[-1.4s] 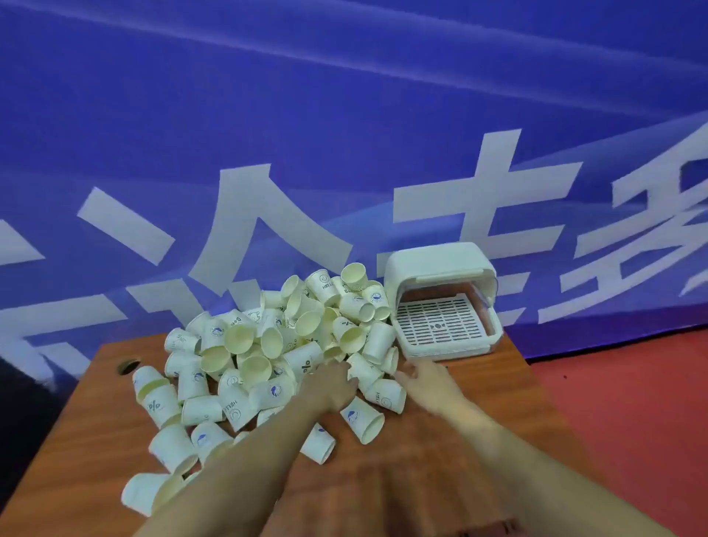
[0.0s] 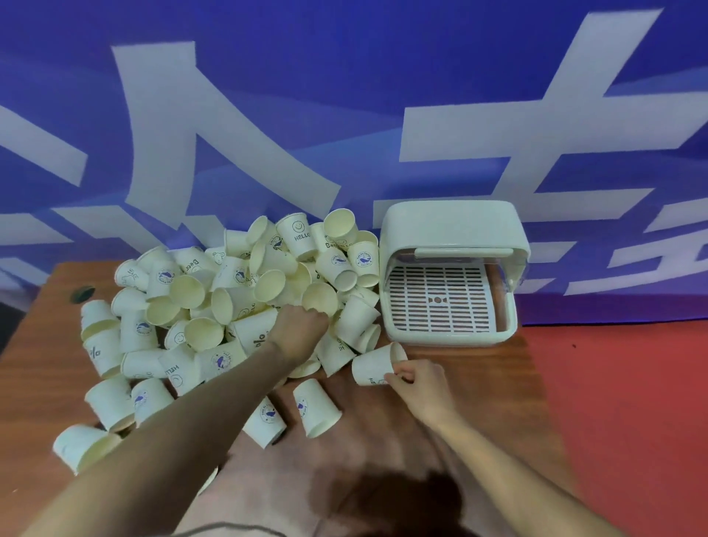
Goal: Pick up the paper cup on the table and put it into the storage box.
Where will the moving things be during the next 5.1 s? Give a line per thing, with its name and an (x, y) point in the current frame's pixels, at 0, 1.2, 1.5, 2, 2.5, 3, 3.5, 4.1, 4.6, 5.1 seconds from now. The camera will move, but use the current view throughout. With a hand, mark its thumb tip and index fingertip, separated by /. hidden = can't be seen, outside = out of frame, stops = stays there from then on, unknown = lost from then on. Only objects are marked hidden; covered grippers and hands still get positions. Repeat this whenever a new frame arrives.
white paper cup: (320, 299) (409, 296) (408, 300) (405, 310) hidden hidden hidden hidden hidden hidden
white paper cup: (378, 364) (460, 287) (448, 286) (426, 297) (410, 309) stops
white paper cup: (274, 288) (274, 288) (274, 288) (274, 288) (274, 288) (274, 288) (284, 288) (289, 290) (294, 280) (356, 290)
white paper cup: (341, 227) (341, 227) (341, 227) (341, 227) (341, 227) (341, 227) (341, 227) (344, 224) (357, 226) (414, 280)
left hand: (298, 329)/(309, 334) (414, 312)/(401, 321) (405, 317)/(399, 320) (403, 328)/(398, 318) (374, 313)/(368, 300) (309, 293)/(303, 284) (276, 283)/(266, 281) (283, 287)/(273, 298) (295, 301)/(283, 308) (368, 321)/(353, 327)
right hand: (386, 376)/(394, 389) (465, 314)/(471, 319) (453, 310)/(456, 317) (447, 342)/(451, 339) (425, 320)/(422, 324) (351, 296)/(359, 294) (337, 241)/(338, 242) (363, 238)/(354, 234) (372, 248)/(370, 253) (433, 317)/(446, 318)

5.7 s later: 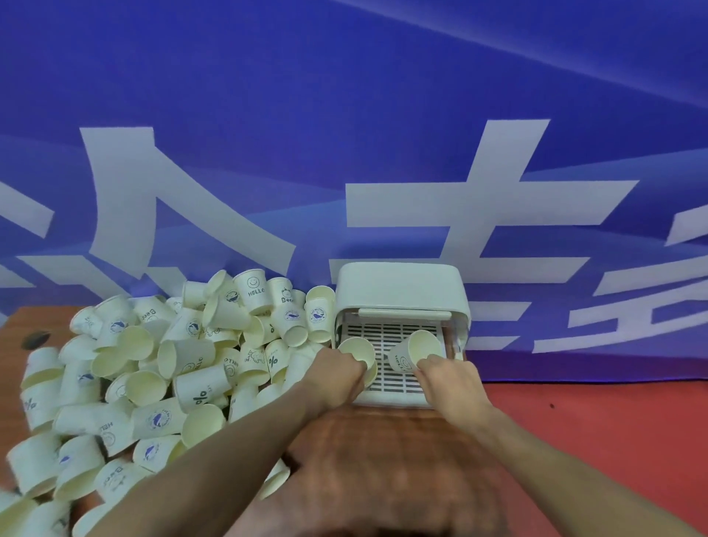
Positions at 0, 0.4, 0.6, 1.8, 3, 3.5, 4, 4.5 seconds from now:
white paper cup: (415, 351) (410, 348) (399, 348) (355, 362) hidden hidden hidden hidden
white paper cup: (185, 357) (185, 357) (185, 357) (185, 357) (185, 357) (177, 353) (171, 337) (290, 334)
white paper cup: (225, 313) (225, 313) (225, 313) (225, 313) (225, 313) (221, 314) (243, 311) (351, 336)
left hand: (360, 373)/(349, 371) (365, 379)/(351, 376) (358, 372)/(344, 367) (305, 368)/(292, 372) (177, 363)/(165, 350) (181, 365)/(167, 380) (178, 368)/(163, 379) (289, 357)/(271, 370)
right hand: (425, 390)/(433, 391) (427, 396)/(428, 388) (418, 398)/(418, 392) (346, 374)/(361, 373) (209, 337)/(197, 305) (232, 320)/(220, 312) (268, 355)/(251, 344) (364, 382)/(363, 373)

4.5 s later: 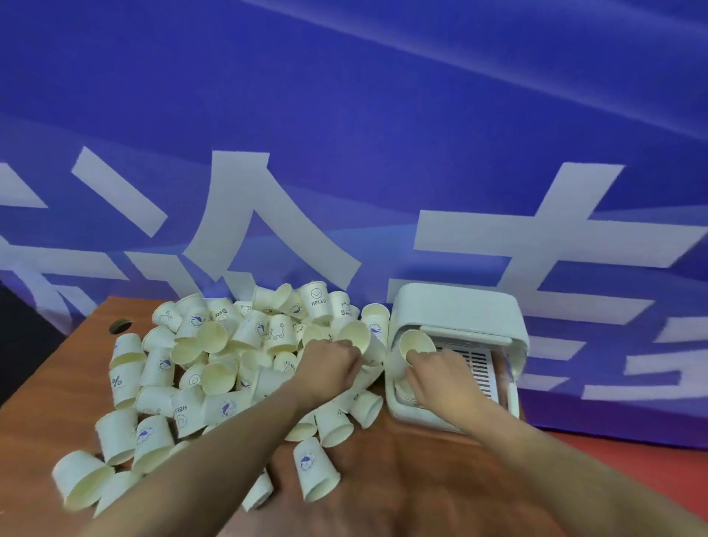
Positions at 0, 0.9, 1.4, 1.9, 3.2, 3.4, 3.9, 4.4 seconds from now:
white paper cup: (358, 341) (419, 376) (413, 382) hidden hidden hidden hidden hidden
white paper cup: (412, 351) (470, 371) (432, 360) (413, 376) hidden hidden hidden hidden
white paper cup: (212, 337) (212, 337) (212, 337) (212, 337) (212, 337) (212, 337) (214, 331) (203, 320)
left hand: (358, 362)/(341, 372) (416, 390)/(402, 387) (390, 379)/(373, 377) (349, 380)/(339, 373) (215, 366)/(195, 338) (224, 356)/(208, 335) (221, 340)/(214, 348) (207, 328)/(204, 335)
right hand: (426, 394)/(428, 384) (487, 413)/(493, 400) (451, 403)/(457, 396) (425, 388)/(424, 386) (253, 347)/(249, 319) (260, 334)/(258, 309) (294, 309)/(287, 305) (312, 315)/(300, 309)

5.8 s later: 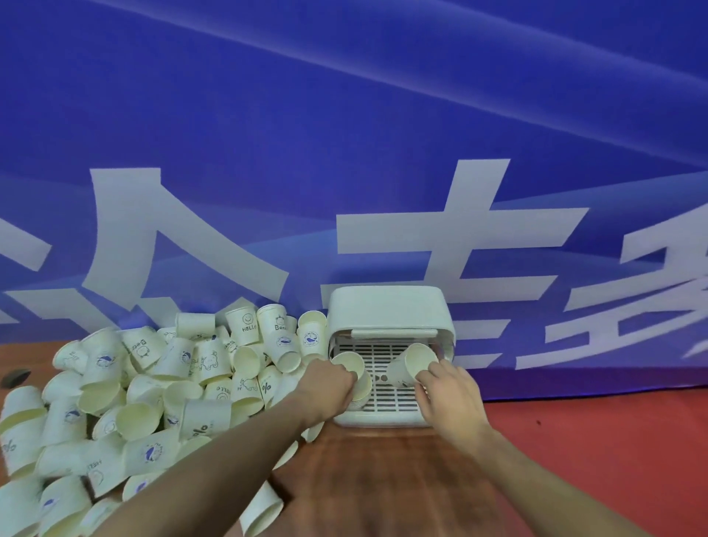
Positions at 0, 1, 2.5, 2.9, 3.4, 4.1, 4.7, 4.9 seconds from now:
white paper cup: (350, 369) (345, 383) hidden hidden hidden hidden hidden hidden
white paper cup: (412, 364) (360, 364) (354, 378) (354, 378) (354, 378) hidden hidden hidden
white paper cup with percent sign: (206, 419) (206, 419) (206, 419) (210, 413) (223, 398) (345, 361) (349, 366) (350, 375)
white paper cup: (284, 400) (284, 400) (284, 400) (284, 404) (279, 396) (413, 368) stops
left hand: (351, 382)/(341, 381) (321, 412)/(309, 362) (175, 418)/(158, 423) (190, 418)/(161, 436) (213, 401)/(197, 414) (342, 372)/(329, 378) (345, 393)/(334, 392) (354, 392)/(342, 389)
right hand: (422, 396)/(427, 397) (376, 400)/(378, 399) (266, 389)/(282, 367) (276, 391)/(287, 377) (283, 398)/(296, 398) (412, 377)/(431, 392) (406, 366)/(422, 377) (406, 369)/(422, 378)

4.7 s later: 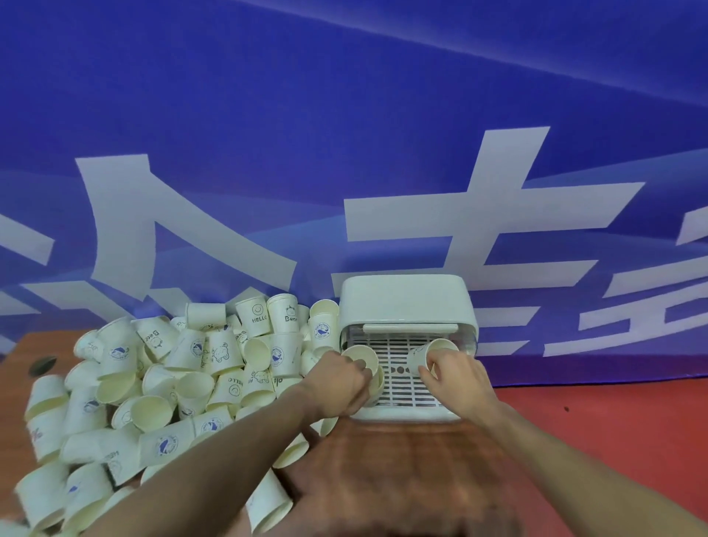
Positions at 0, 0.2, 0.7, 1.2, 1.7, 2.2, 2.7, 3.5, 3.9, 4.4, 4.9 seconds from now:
white paper cup with percent sign: (361, 363) (363, 372) (363, 383) hidden hidden hidden hidden hidden hidden hidden hidden
white paper cup: (431, 358) (429, 360) (381, 360) (363, 371) hidden hidden hidden (358, 383) (358, 383) hidden hidden
white paper cup: (206, 314) (206, 314) (206, 314) (206, 314) (206, 314) (206, 314) (206, 314) (201, 305) (202, 307) (275, 337) (362, 358)
white paper cup with HELLO smiley: (253, 316) (253, 316) (253, 316) (253, 316) (253, 316) (253, 316) (253, 316) (248, 311) (245, 312) (325, 341) (412, 367)
left hand: (357, 392)/(345, 391) (366, 390)/(354, 387) (346, 382)/(337, 374) (275, 398)/(273, 379) (245, 401)/(243, 374) (166, 391)/(150, 349) (170, 363)/(155, 327) (193, 306)/(193, 309) (197, 310)/(195, 321) (275, 357)/(271, 364) (359, 377)/(348, 383)
right hand: (423, 365)/(440, 377) (422, 368)/(440, 379) (392, 398)/(402, 397) (376, 387)/(368, 383) (310, 386)/(317, 369) (256, 376)/(251, 335) (242, 339)/(240, 308) (252, 308)/(262, 310) (243, 315)/(255, 316) (331, 388)/(337, 381) (416, 383)/(423, 382)

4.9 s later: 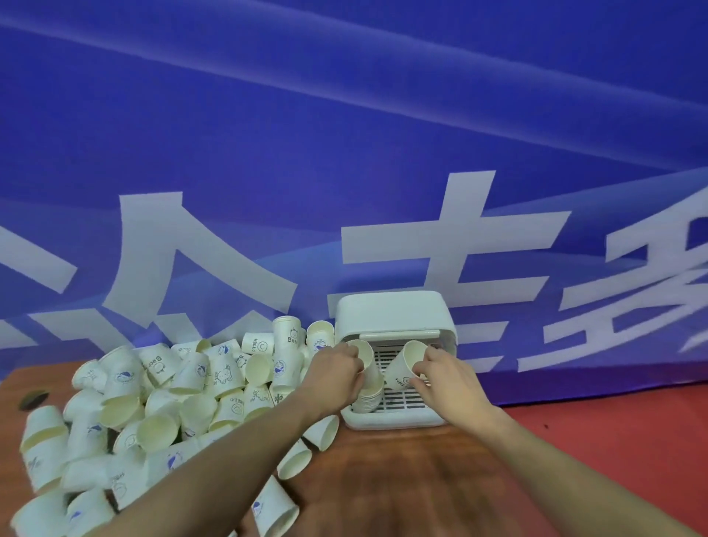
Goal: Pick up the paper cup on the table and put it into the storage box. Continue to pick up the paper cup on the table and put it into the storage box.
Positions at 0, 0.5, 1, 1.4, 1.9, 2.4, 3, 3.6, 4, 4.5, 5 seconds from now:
white paper cup: (362, 360) (369, 377) (371, 382) hidden hidden hidden hidden hidden hidden hidden hidden
white paper cup with HELLO smiley: (405, 364) (435, 378) (420, 365) (365, 361) (361, 372) (364, 376) (367, 376) (367, 354) (366, 353) (364, 351) (361, 349)
left hand: (361, 374)/(351, 381) (371, 385)/(363, 387) (375, 383)/(371, 368) (328, 385)/(323, 370) (310, 396)/(307, 382) (335, 376)/(325, 362) (358, 385)/(371, 386) (356, 353)/(366, 355) (354, 341)/(361, 334) (366, 359)/(366, 361) (333, 386)/(326, 370)
right hand: (410, 375)/(415, 375) (439, 389)/(446, 390) (424, 373)/(430, 375) (386, 393)/(391, 390) (386, 385)/(374, 384) (373, 376)/(376, 363) (380, 362)/(378, 372) (379, 353)/(371, 355) (378, 344)/(370, 344) (388, 357)/(382, 358) (343, 382)/(341, 386)

